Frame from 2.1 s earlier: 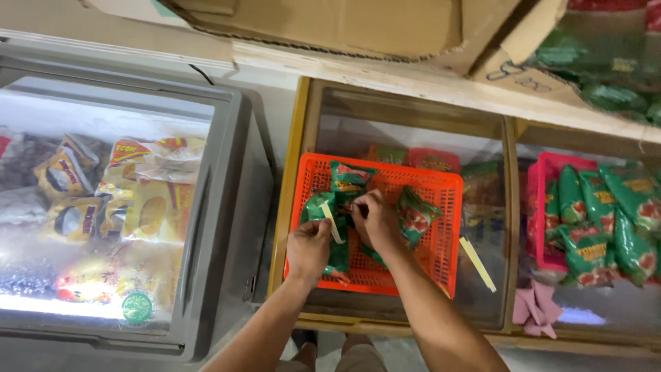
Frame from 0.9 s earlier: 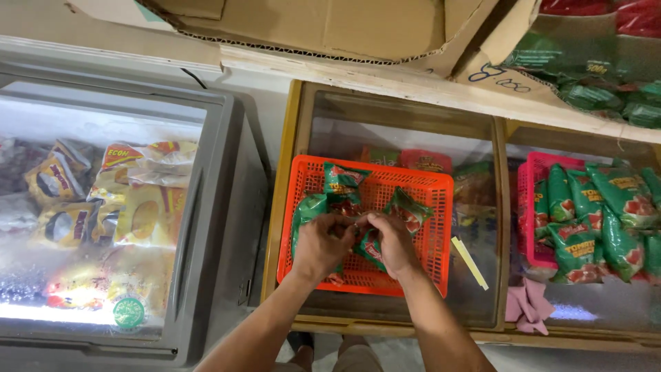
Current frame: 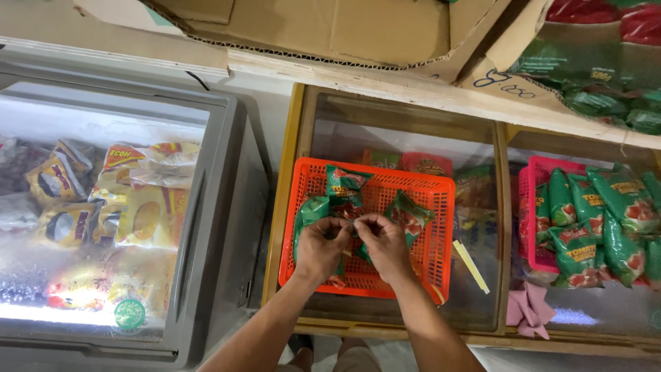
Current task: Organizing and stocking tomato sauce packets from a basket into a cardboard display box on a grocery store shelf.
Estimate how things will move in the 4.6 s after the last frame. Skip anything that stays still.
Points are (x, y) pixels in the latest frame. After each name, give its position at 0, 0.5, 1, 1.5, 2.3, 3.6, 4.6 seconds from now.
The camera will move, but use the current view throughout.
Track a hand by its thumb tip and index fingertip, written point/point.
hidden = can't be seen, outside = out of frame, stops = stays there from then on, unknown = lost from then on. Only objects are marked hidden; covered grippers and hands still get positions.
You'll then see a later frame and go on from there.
green tomato sauce packet: (346, 193) (346, 193) (346, 196) (344, 205) (361, 182) (419, 4) (412, 11)
left hand: (350, 226)/(351, 228) (343, 224)/(344, 223) (331, 225)/(329, 224) (330, 216)/(327, 215) (367, 200)/(357, 170) (411, 4)/outside (411, 103)/(417, 67)
right hand: (358, 224)/(356, 221) (359, 217)/(358, 218) (349, 204)/(359, 203) (357, 191)/(361, 193) (394, 143)/(391, 150) outside (449, 77)/(458, 40)

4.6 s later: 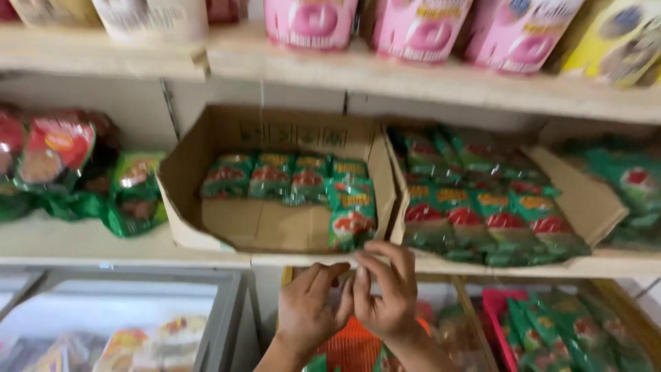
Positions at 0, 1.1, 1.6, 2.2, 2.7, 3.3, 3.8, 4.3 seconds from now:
green tomato sauce packet: hidden outside outside (334, 369) stops
green tomato sauce packet: hidden outside (374, 355) (368, 350) stops
left hand: (349, 280)/(345, 264) outside outside/(320, 368) (319, 368)/(330, 365) outside outside outside outside
right hand: (361, 266)/(358, 252) outside outside outside outside outside outside outside

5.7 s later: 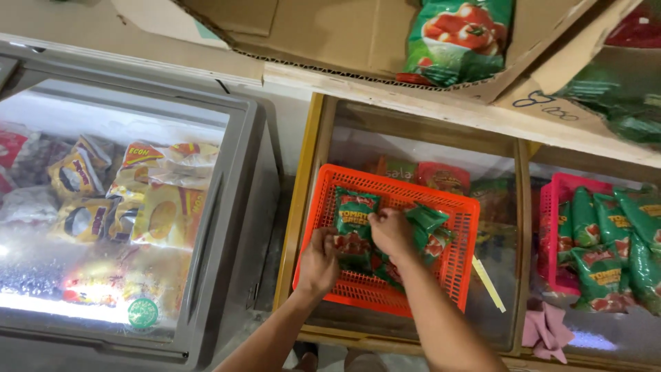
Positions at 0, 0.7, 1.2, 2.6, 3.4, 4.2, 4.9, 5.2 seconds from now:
green tomato sauce packet: (354, 227) (361, 221) (380, 145) outside (395, 10) stops
green tomato sauce packet: (421, 225) (421, 225) hidden hidden (413, 212) (363, 214) (357, 220) (357, 220)
pale yellow sticker strip: hidden hidden hidden hidden hidden hidden (352, 248) (365, 240)
left hand: (330, 235)/(333, 231) (360, 236)/(349, 215) (380, 182)/(362, 151) outside (370, 212)/(364, 230) (323, 204)/(336, 215) (347, 223)/(355, 223) (351, 247)/(357, 243)
right hand: (373, 215)/(379, 217) (383, 204)/(382, 211) (426, 122)/(424, 122) outside (393, 219)/(425, 210) (363, 220)/(376, 202) (360, 245)/(356, 240) (376, 234)/(372, 228)

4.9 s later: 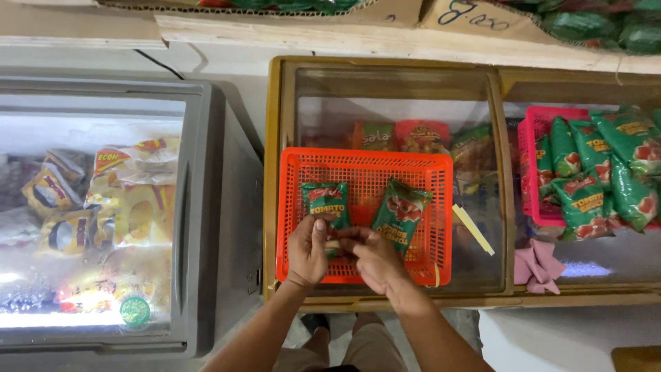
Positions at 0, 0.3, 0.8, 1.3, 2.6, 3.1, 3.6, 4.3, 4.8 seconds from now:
pale yellow sticker strip: (333, 244) (347, 232) (346, 226) (342, 228) (314, 231) (314, 234) (318, 244) (318, 247) (318, 240)
left hand: (321, 220)/(332, 218) (333, 242)/(340, 237) (338, 240)/(341, 235) (338, 244)/(342, 238) (307, 224)/(313, 233) (304, 227)/(314, 238) (334, 241)/(329, 240) (332, 241)/(326, 237) (329, 236)/(325, 237)
right hand: (342, 239)/(337, 234) (358, 225)/(353, 219) (345, 239)/(350, 227) (345, 240)/(349, 230) (332, 234)/(340, 232) (343, 225)/(343, 225) (350, 238)/(341, 237) (346, 243)/(336, 241) (354, 236)/(346, 226)

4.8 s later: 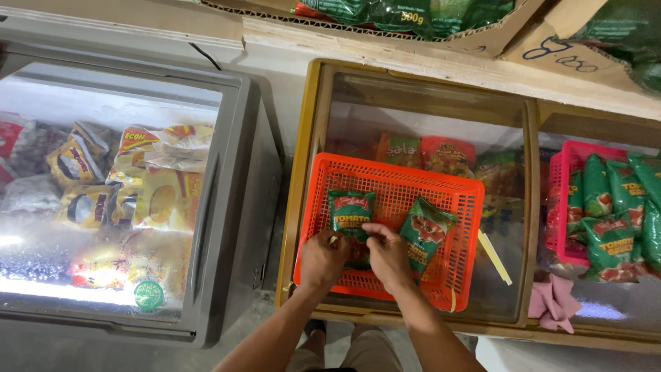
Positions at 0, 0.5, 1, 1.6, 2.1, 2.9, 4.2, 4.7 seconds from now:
green tomato sauce packet: (351, 224) (348, 227) (352, 213) (365, 75) outside outside outside hidden
green tomato sauce packet: (424, 235) (424, 235) (424, 235) hidden hidden hidden (413, 209) (342, 210)
pale yellow sticker strip: (334, 241) hidden hidden hidden hidden hidden (342, 226) (319, 202)
left hand: (345, 238)/(341, 238) (343, 240)/(321, 236) (342, 216)/(339, 223) (330, 74)/(316, 64) outside outside (340, 224)/(343, 220) (314, 199)/(314, 192)
right hand: (369, 241)/(361, 229) (368, 236)/(374, 227) (364, 210)/(371, 213) (405, 75)/(397, 80) outside outside (410, 212)/(420, 200) (347, 227)/(327, 210)

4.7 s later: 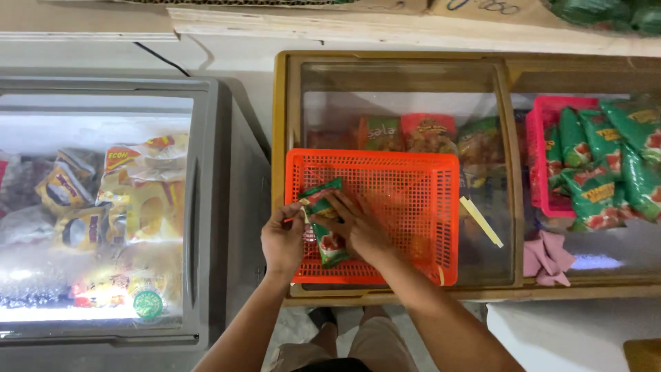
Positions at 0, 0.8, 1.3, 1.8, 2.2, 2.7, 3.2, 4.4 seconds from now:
green tomato sauce packet: (326, 221) (327, 214) (327, 214) (327, 214) (327, 214) (332, 222) (332, 224) outside
pale yellow sticker strip: (305, 214) (340, 230) (336, 224) (335, 228) (314, 225) (315, 230) hidden hidden
left hand: (299, 211)/(299, 205) (332, 221)/(332, 215) (335, 228)/(331, 212) (335, 233)/(322, 209) (309, 220)/(301, 206) (310, 223)/(304, 212) (307, 224)/(310, 224) outside
right hand: (336, 235)/(314, 221) (346, 240)/(350, 221) (344, 238)/(345, 229) (343, 245)/(345, 237) (338, 233)/(343, 227) (341, 221)/(355, 204) (355, 223)/(357, 223) outside/(326, 14)

